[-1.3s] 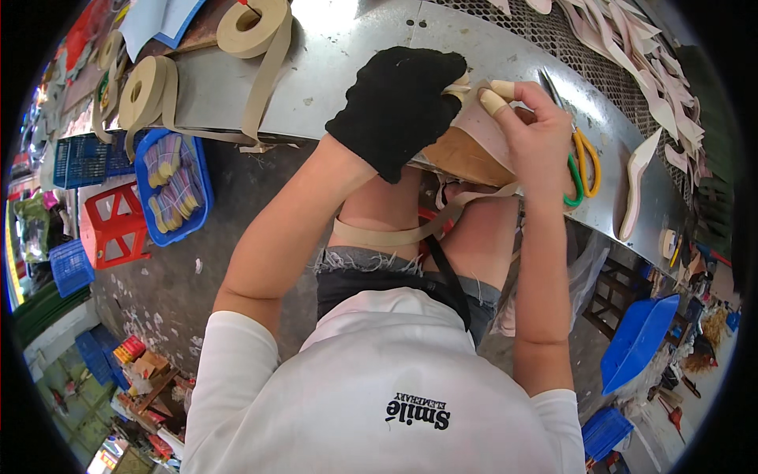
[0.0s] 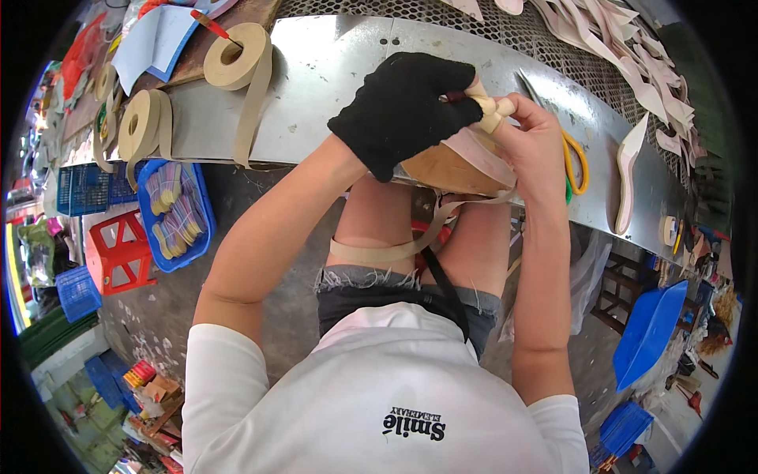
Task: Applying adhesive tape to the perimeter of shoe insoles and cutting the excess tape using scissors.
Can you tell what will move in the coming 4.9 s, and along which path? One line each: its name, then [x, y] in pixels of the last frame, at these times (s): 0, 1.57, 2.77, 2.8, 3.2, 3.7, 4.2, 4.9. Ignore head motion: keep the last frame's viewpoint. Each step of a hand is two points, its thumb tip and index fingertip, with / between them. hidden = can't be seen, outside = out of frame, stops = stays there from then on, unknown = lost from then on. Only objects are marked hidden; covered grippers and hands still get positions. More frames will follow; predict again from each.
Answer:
pink and cream pointed insole: [469, 145] [491, 164] [488, 218] [488, 221] [507, 187] [491, 196] [453, 167] [432, 176]
green and yellow handled scissors: [566, 148] [566, 148] [566, 148] [566, 148] [566, 148] [566, 148] [566, 148] [555, 137]
long beige tape strip: [436, 225] [480, 244] [598, 226] [592, 226] [533, 169] [525, 153] [506, 174] [482, 148]
left hand: [471, 111]/[468, 96] [473, 149]/[489, 134] [507, 228]/[486, 233] [512, 217]/[493, 231] [520, 120]/[528, 86] [511, 120]/[515, 102] [484, 127]/[482, 111] [409, 106]/[460, 119]
right hand: [482, 112]/[484, 112] [533, 182]/[534, 164] [617, 237]/[604, 223] [608, 242]/[596, 227] [530, 194]/[537, 196] [511, 179]/[511, 171] [516, 193]/[516, 175] [564, 173]/[573, 153]

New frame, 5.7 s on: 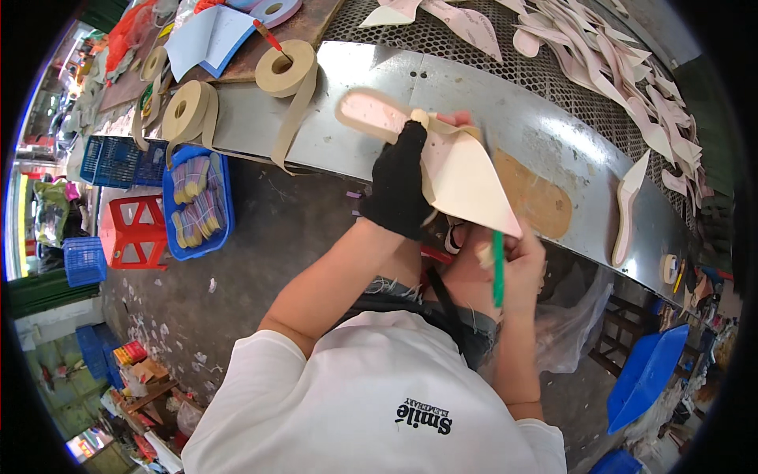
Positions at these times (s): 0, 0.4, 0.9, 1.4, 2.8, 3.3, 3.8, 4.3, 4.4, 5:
pink and cream pointed insole: [441, 156] [483, 186] [494, 222] [497, 261] [509, 199] [523, 189] [494, 170] [508, 229] [520, 189] [637, 191]
green and yellow handled scissors: [497, 251] [540, 216] stops
long beige tape strip: [464, 128] [513, 179] hidden hidden hidden hidden hidden hidden [475, 253] [442, 210]
left hand: [417, 114]/[449, 121] [484, 143]/[495, 158] [506, 186]/[498, 177] [503, 257]/[482, 251] [494, 214]/[496, 195] [502, 229]/[490, 216] [486, 171]/[485, 155] [482, 177]/[503, 201] [475, 169]/[498, 198] [400, 134]/[414, 129]
right hand: [479, 239]/[494, 230] [513, 185]/[515, 199] [507, 213]/[513, 218] [541, 168]/[530, 175] [562, 147]/[554, 143] [523, 160]/[566, 113] [524, 188]/[517, 187] [536, 200]/[547, 175] [554, 198]/[568, 172] [620, 217]/[631, 211]

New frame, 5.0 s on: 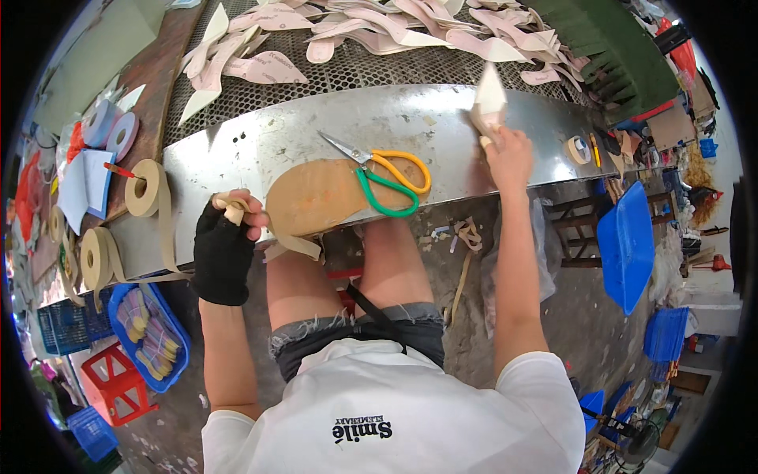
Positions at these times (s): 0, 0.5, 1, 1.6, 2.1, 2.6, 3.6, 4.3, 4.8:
pink and cream pointed insole: [489, 109] [508, 119] stops
pink and cream pointed insole: hidden hidden hidden hidden hidden [252, 110] [343, 82] [294, 77] [303, 79]
green and yellow handled scissors: [379, 171] [379, 160] [407, 136] stops
long beige tape strip: [290, 244] [270, 178] [330, 188] [446, 240] [413, 233] [339, 202] [356, 174] [351, 183] [334, 179]
bunch of pink insoles: [235, 62] [235, 62] [235, 62] [224, 59] [199, 82] [219, 106] [256, 116] [233, 127] [234, 110]
left hand: [224, 206]/[234, 194] [270, 188]/[269, 183] [335, 204]/[355, 212] [255, 78]/[258, 59] [176, 96]/[171, 80] [210, 139]/[199, 110] [202, 151]/[192, 133] [283, 174]/[266, 133] [224, 130]/[226, 109]
right hand: [490, 142]/[498, 129] [369, 182]/[361, 157] [365, 188]/[332, 178] [552, 155]/[546, 155] [394, 153]/[389, 157] [250, 136]/[244, 128] [341, 84]/[331, 85] [303, 82]/[296, 82] [307, 90]/[296, 91]

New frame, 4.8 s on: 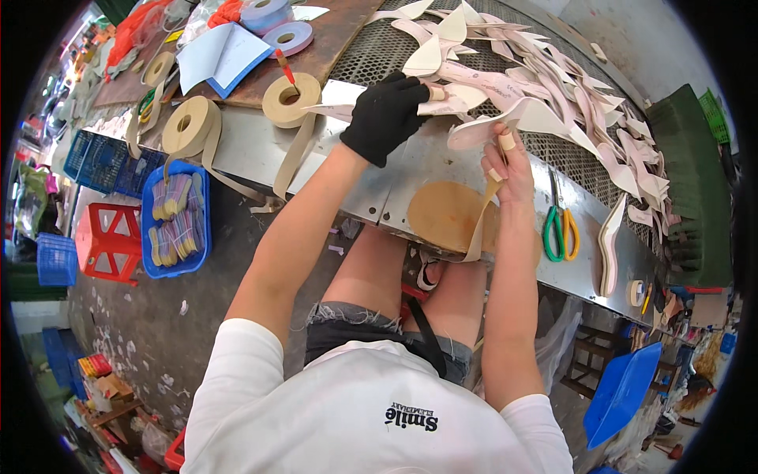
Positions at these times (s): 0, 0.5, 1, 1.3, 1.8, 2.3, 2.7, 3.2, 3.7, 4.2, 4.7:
pink and cream pointed insole: [507, 122] [547, 151] [502, 179] [450, 173] [466, 202] [471, 207] [467, 206] [465, 211] [472, 216] [480, 226] [493, 231]
long beige tape strip: [483, 216] [495, 244] [495, 268] [557, 286] [495, 277] [491, 199] [471, 190] [472, 196] [489, 208] [496, 216] [509, 230]
bunch of pink insoles: [432, 101] [399, 77] [399, 112] stops
left hand: [418, 113]/[436, 98] [394, 61]/[386, 61] [454, 165]/[457, 135] [443, 153]/[437, 142] [460, 176]/[455, 138] [451, 191]/[456, 167] [451, 190]/[450, 173] [451, 192]/[458, 175] [450, 200]/[468, 191] [470, 205]/[489, 197] [470, 218]/[486, 210]
right hand: [504, 133]/[496, 127] [551, 165]/[543, 164] [515, 238]/[507, 230] [600, 246]/[596, 229] [505, 246]/[508, 239] [497, 203]/[494, 197] [480, 191]/[480, 183] [476, 198]/[478, 187] [483, 210]/[488, 204] [501, 220]/[501, 209] [522, 248]/[527, 238]

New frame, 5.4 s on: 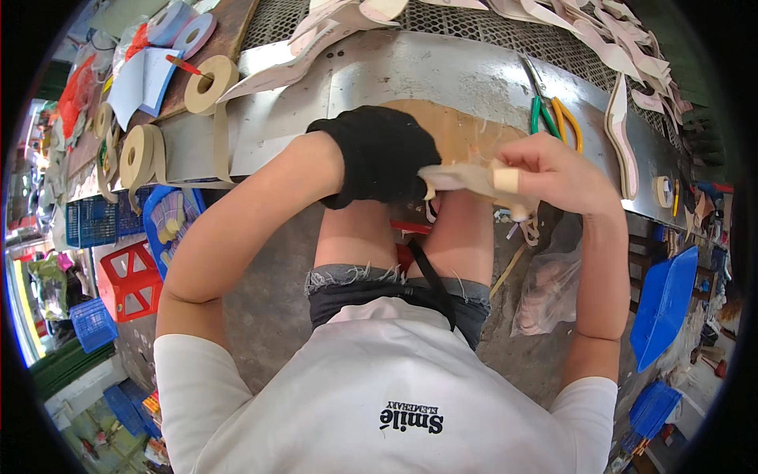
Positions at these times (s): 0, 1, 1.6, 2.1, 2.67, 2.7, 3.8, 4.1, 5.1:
pink and cream pointed insole: [448, 178] [415, 168] [414, 162] [391, 154] [395, 163] [394, 162] [394, 128] [415, 147] [452, 178]
green and yellow handled scissors: [548, 109] [548, 109] [548, 109] [548, 109] [549, 112] [549, 109] [495, 180] [503, 128] [503, 128]
long beige tape strip: [480, 180] [451, 140] [449, 122] [444, 152] [438, 138] [437, 129] [421, 76] [458, 125] hidden
left hand: [423, 197]/[415, 174] [409, 111]/[427, 85] [430, 106]/[441, 90] [387, 104]/[410, 109] [356, 99]/[425, 102] [353, 97]/[417, 97] [355, 91]/[395, 92] [403, 105]/[437, 115] [452, 169]/[447, 155]
right hand: [504, 160]/[505, 168] [446, 164]/[456, 156] [439, 149]/[442, 136] [457, 167]/[456, 152] [556, 121]/[567, 110] [556, 120]/[566, 109] [476, 191]/[493, 179] [488, 138]/[496, 144] [484, 108]/[485, 127]

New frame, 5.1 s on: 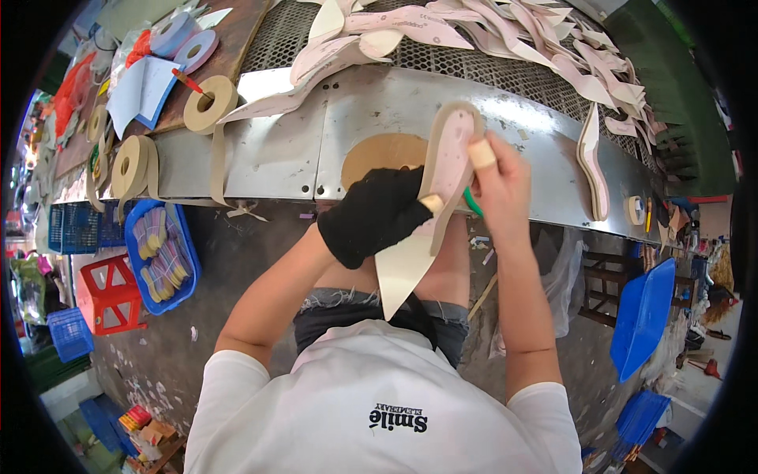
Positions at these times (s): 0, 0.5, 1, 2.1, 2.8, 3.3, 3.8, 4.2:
pink and cream pointed insole: [434, 207] [432, 217] [434, 180] [434, 157] [411, 150] [536, 114] [588, 150] [591, 159]
green and yellow handled scissors: [473, 199] [473, 199] [473, 199] [473, 199] [473, 199] [473, 199] [473, 199] [469, 151]
long beige tape strip: hidden hidden hidden hidden [422, 216] [426, 200] [392, 180] [393, 142]
left hand: [433, 200]/[429, 187] [435, 217]/[430, 201] [421, 180]/[428, 162] [430, 201]/[417, 188] [403, 143]/[407, 136] [384, 144]/[416, 146] [377, 141]/[379, 133] [382, 118]/[383, 118]
right hand: [464, 146]/[463, 161] [444, 148]/[464, 106] [476, 108]/[466, 118] [445, 122]/[474, 86] [421, 185]/[423, 180] [538, 156]/[548, 142] [576, 178]/[590, 163] [467, 172]/[472, 143]

